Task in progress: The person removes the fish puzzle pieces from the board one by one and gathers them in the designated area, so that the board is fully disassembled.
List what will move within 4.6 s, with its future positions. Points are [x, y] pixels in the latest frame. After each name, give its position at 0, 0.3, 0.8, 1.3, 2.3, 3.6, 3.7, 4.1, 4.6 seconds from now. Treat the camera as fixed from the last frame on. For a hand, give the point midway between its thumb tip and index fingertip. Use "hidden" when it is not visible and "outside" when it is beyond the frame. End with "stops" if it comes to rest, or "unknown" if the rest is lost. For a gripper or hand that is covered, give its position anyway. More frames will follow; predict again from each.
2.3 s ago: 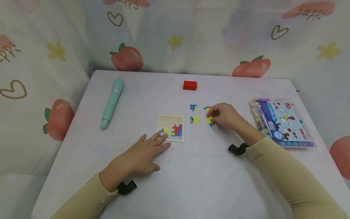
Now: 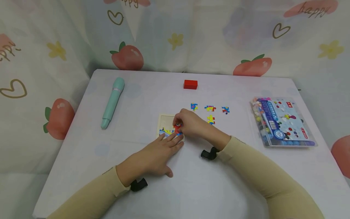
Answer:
red puzzle piece with blue edge: [178, 129] [177, 128] [178, 128] [178, 128] [222, 123] [226, 122] stops
right hand: [182, 130] [182, 130] [182, 128] [183, 126] [225, 121] [231, 120] [231, 120] [222, 118] [189, 127]

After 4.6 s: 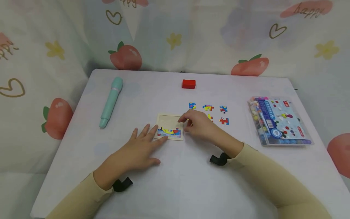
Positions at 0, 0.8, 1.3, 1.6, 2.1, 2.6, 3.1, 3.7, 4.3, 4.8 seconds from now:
light blue corner puzzle piece: [161, 131] [161, 131] [161, 132] [161, 132] [161, 132] [161, 131] [166, 128] [193, 129] stops
right hand: [187, 126] [168, 132] [168, 133] [167, 132] [167, 132] [168, 129] [173, 125] [199, 126] stops

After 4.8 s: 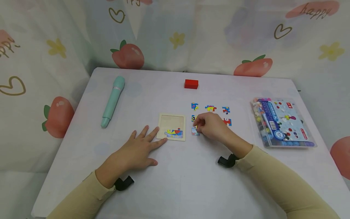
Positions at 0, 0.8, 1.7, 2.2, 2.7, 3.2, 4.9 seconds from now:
yellow and blue edge puzzle piece: hidden [171, 133] [171, 133] [170, 132] [170, 133] [176, 134] [211, 133]
right hand: [201, 128] [189, 125] [176, 134] [177, 131] [177, 131] [184, 131] [217, 131]

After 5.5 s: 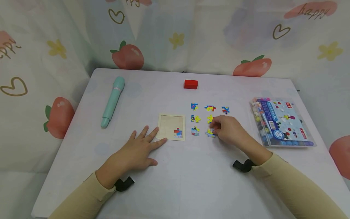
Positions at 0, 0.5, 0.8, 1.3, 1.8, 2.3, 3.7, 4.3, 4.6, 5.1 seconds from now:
red and blue corner puzzle piece: [178, 133] [178, 133] [178, 133] [178, 133] [178, 133] [178, 132] [227, 133] stops
right hand: [218, 130] [209, 125] [194, 129] [183, 133] [183, 134] [184, 132] [231, 133] stops

